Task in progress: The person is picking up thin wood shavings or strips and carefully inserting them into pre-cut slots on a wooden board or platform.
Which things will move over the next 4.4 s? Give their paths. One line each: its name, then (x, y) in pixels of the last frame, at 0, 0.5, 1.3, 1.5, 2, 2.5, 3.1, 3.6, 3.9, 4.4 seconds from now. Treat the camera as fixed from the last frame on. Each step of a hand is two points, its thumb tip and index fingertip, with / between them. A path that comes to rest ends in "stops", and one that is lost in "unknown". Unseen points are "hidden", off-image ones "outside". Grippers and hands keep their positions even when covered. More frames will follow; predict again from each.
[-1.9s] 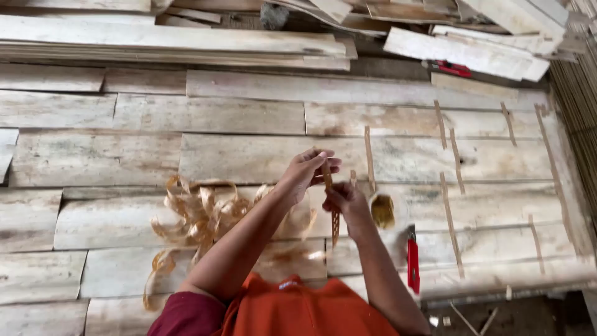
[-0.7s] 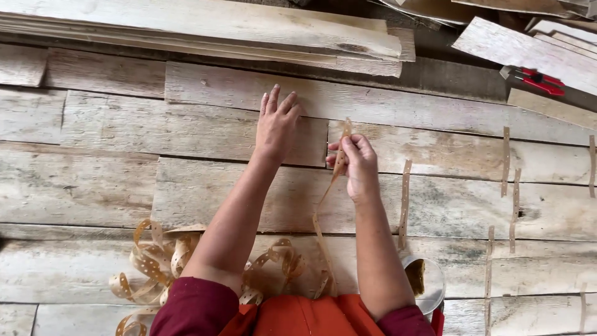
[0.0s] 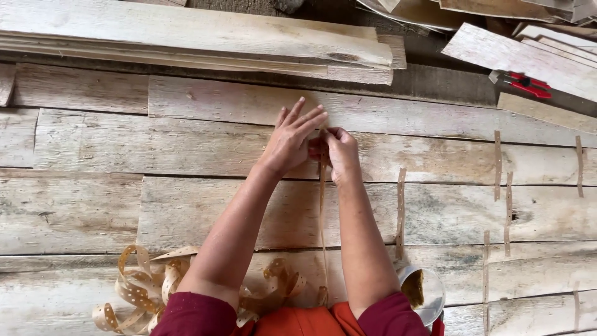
perforated brown tape strip: (323, 166) (324, 168) (320, 187) (319, 187) (320, 196) (320, 200) (322, 211) (322, 224) (326, 200) (332, 191)
left hand: (302, 136)/(327, 115) (302, 143)/(327, 122) (323, 137)/(326, 122) (324, 141)/(326, 121) (326, 155)/(324, 122) (323, 161)/(329, 146) (323, 185)/(328, 143) (315, 188)/(327, 143) (324, 191)/(315, 131) (324, 192)/(317, 130)
right hand: (321, 128)/(320, 131) (323, 134)/(323, 135) (317, 182)/(314, 191) (316, 181)/(313, 192) (315, 183)/(312, 197) (320, 185)/(316, 193) (315, 195)/(313, 205) (319, 183)/(314, 193) (324, 141)/(350, 137) (321, 127)/(355, 118)

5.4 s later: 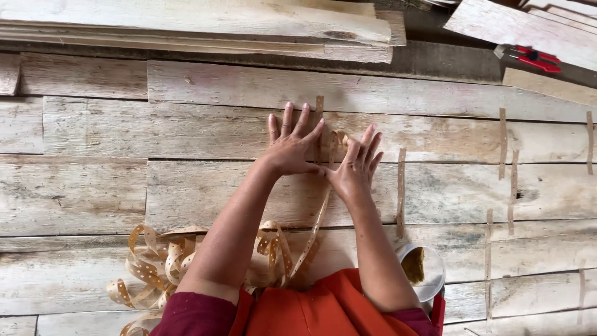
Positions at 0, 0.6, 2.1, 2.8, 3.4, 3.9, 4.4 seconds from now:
perforated brown tape strip: (327, 191) (368, 221) (430, 289) (400, 297) outside outside outside
left hand: (324, 178)/(323, 122) (390, 219)/(393, 177) (407, 311)/(402, 317) (410, 335)/outside outside (328, 316)/(326, 311) (315, 331)/(314, 329)
right hand: (316, 171)/(344, 144) (392, 209)/(384, 190) (506, 247)/(534, 238) (402, 305)/(393, 265) outside/(348, 335) outside outside

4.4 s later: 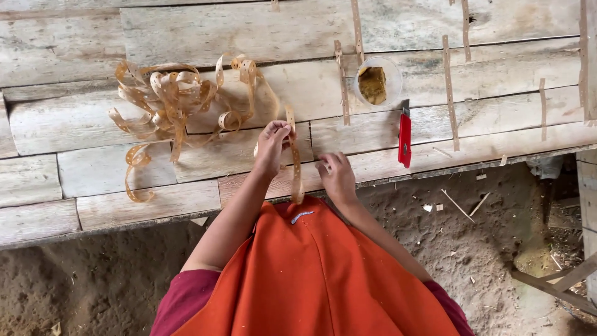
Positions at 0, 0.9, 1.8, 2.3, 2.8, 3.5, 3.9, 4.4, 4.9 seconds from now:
perforated brown tape strip: (295, 154) (312, 147) (312, 149) (311, 148) (313, 151) (312, 157) (311, 159) (308, 169) (308, 173)
left hand: (289, 127)/(289, 127) (311, 130)/(302, 114) (307, 119)/(304, 116) (305, 118)/(298, 112) (310, 129)/(312, 112) (311, 129)/(311, 112) (315, 138)/(310, 113) (316, 149)/(314, 129) (316, 155)/(314, 130)
right hand: (314, 167)/(317, 158) (311, 159)/(312, 156) (312, 158)/(312, 158) (310, 157)/(311, 158) (311, 152)/(312, 157) (312, 163)/(312, 168) stops

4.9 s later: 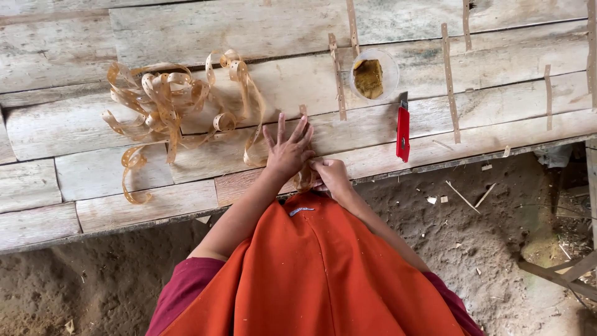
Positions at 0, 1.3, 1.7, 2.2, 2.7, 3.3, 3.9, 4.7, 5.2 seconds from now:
perforated brown tape strip: (307, 172) (309, 178) (306, 179) (313, 153) (312, 149) (310, 153) (311, 168) (305, 172) (370, 117)
left hand: (314, 153)/(312, 128) (317, 170)/(313, 129) (314, 168)/(312, 129) (308, 166)/(299, 119) (302, 162)/(301, 117) (300, 145)/(301, 117) (297, 139)/(306, 119) (312, 157)/(308, 121) (354, 140)/(353, 143)
right hand: (309, 164)/(310, 170) (310, 173)/(312, 180) (304, 170)/(305, 176) (309, 136)/(333, 128) (307, 118)/(330, 115) (305, 113)/(328, 113) (305, 131)/(330, 122) (308, 169)/(332, 152) (395, 98)/(392, 98)

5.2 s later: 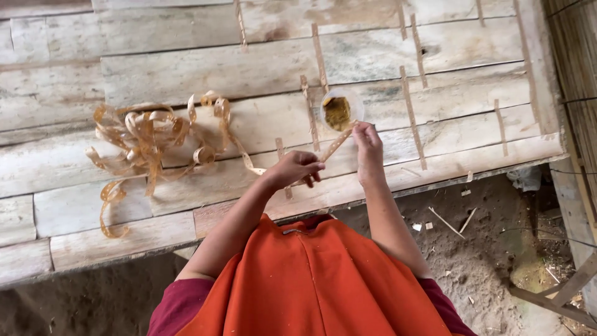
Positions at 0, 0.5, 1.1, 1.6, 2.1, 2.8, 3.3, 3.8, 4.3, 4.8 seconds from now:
perforated brown tape strip: (336, 144) (357, 110) (335, 91) (333, 97) (310, 84) (251, 143) (183, 150) (173, 150) (155, 154) (177, 192)
tangled bundle of perforated tape: (149, 135) (149, 135) (149, 135) (149, 135) (149, 135) (142, 137) (117, 143) (74, 154) stops
left hand: (323, 166)/(323, 169) (322, 130)/(322, 139) (324, 114)/(326, 124) (327, 108)/(329, 117) (306, 79)/(315, 84) (197, 145)/(165, 119) (63, 157)/(59, 139) (202, 171)/(200, 157) (116, 155)/(124, 153) (181, 189)/(188, 184)
right hand: (355, 127)/(353, 127) (404, 96)/(405, 89) (343, 120)/(335, 101) (325, 140)/(329, 111) (349, 103)/(344, 91) (242, 103)/(235, 97) (184, 127)/(179, 120) (178, 133)/(175, 127) (140, 161)/(138, 152) (184, 187)/(191, 178)

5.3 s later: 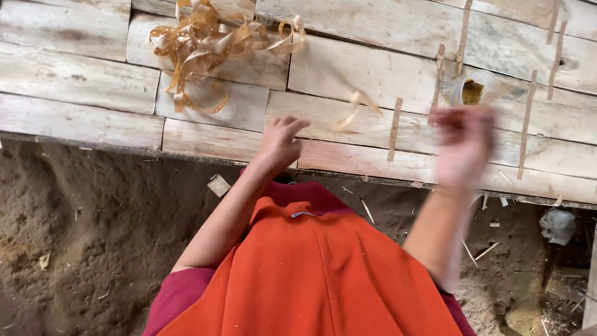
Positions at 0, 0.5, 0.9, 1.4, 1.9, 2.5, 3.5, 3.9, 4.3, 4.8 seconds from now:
perforated brown tape strip: (359, 107) (347, 176) (350, 187) (348, 185) (359, 183) (362, 183) (331, 181) (327, 180) (326, 181) (336, 183)
left hand: (291, 140)/(309, 124) (284, 160)/(287, 138) (281, 161)/(280, 146) (280, 160)/(283, 150) (294, 157)/(290, 155) (304, 170)/(302, 157) (311, 153)/(295, 133) (298, 154)/(290, 127) (301, 174)/(302, 154) (304, 173)/(305, 155)
right hand: (474, 110)/(454, 114) (307, 161)/(309, 166) (303, 159)/(306, 159) (302, 160)/(306, 160) (304, 155)/(311, 158) (312, 154)/(315, 158) (309, 160)/(306, 148) (310, 156)/(308, 159) (305, 162)/(306, 166) (308, 166)/(311, 171)

